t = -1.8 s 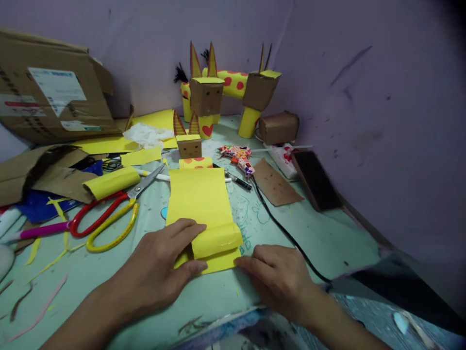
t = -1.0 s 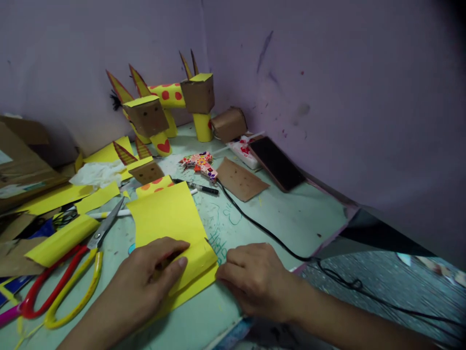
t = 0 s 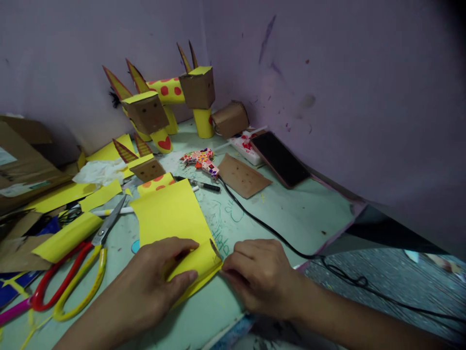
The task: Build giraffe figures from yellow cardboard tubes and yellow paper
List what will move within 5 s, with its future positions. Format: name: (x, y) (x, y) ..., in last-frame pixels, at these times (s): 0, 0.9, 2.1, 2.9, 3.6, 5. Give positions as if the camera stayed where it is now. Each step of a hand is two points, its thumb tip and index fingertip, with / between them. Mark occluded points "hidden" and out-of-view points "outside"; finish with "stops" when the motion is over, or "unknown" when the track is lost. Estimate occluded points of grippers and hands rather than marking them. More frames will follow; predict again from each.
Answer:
yellow paper sheet: (171, 225) (170, 224) (172, 227) (177, 236) stops
left hand: (193, 266)/(197, 247) (196, 266)/(198, 250) (193, 262)/(201, 251) (160, 310)/(177, 309) (165, 308)/(171, 315) (167, 301)/(169, 311)
right hand: (227, 269)/(227, 274) (226, 262)/(222, 253) (220, 265)/(213, 215) (224, 290)/(198, 261) (219, 294)/(204, 262) (222, 278)/(206, 268)

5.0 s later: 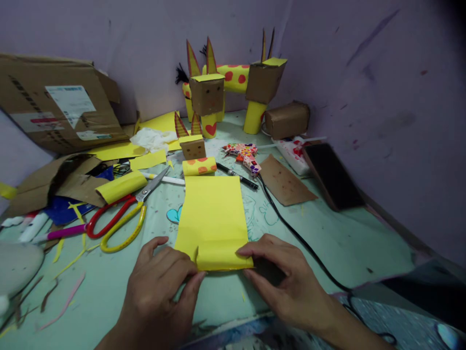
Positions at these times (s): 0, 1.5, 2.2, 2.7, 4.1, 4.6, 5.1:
yellow-covered cardboard tube: (224, 255) (224, 256) (226, 268) (223, 282) (230, 278) (229, 280) (235, 274)
yellow paper sheet: (213, 215) (214, 215) (219, 218) (216, 219) (222, 216) (220, 216) (221, 220)
right hand: (251, 271)/(239, 255) (255, 271)/(242, 255) (258, 252)/(241, 244) (264, 258)/(243, 253) (256, 263)/(249, 263) (256, 265)/(250, 263) unknown

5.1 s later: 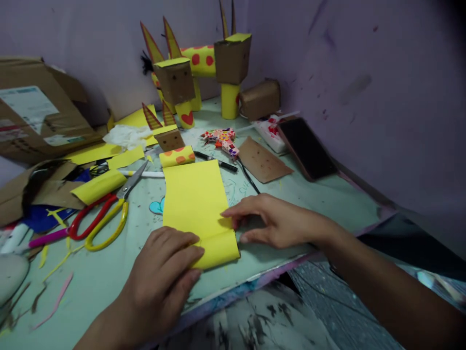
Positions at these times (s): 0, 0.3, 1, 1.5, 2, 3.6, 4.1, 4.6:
yellow-covered cardboard tube: (213, 250) (209, 247) (204, 245) (202, 232) (205, 229) hidden hidden hidden
yellow paper sheet: (197, 204) (192, 204) (188, 206) (189, 198) (190, 194) hidden (203, 189) (208, 182)
left hand: (192, 264)/(206, 255) (185, 260)/(200, 244) (176, 263)/(180, 270) (178, 249)/(183, 234) (189, 236)/(200, 227) unknown

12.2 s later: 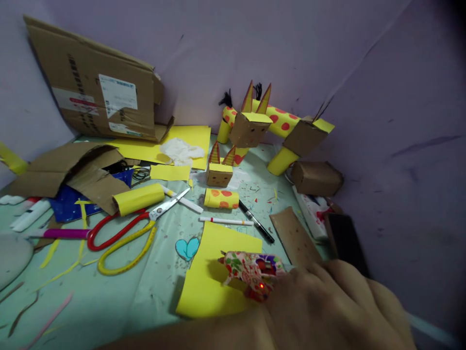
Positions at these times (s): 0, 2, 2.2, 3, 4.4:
yellow-covered cardboard tube: hidden (237, 338) outside hidden (238, 314)
yellow paper sheet: (215, 272) (223, 274) (223, 277) (225, 279) (222, 270)

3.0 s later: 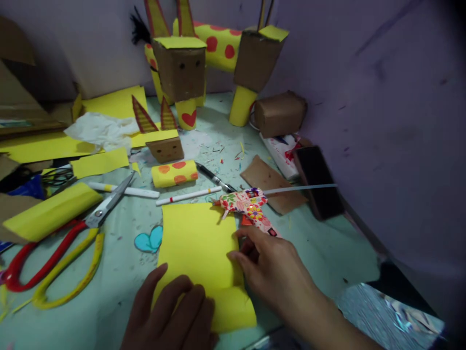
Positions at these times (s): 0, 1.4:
yellow paper sheet: (200, 255) (191, 251)
right hand: (238, 254)/(232, 244) (225, 283)/(215, 274)

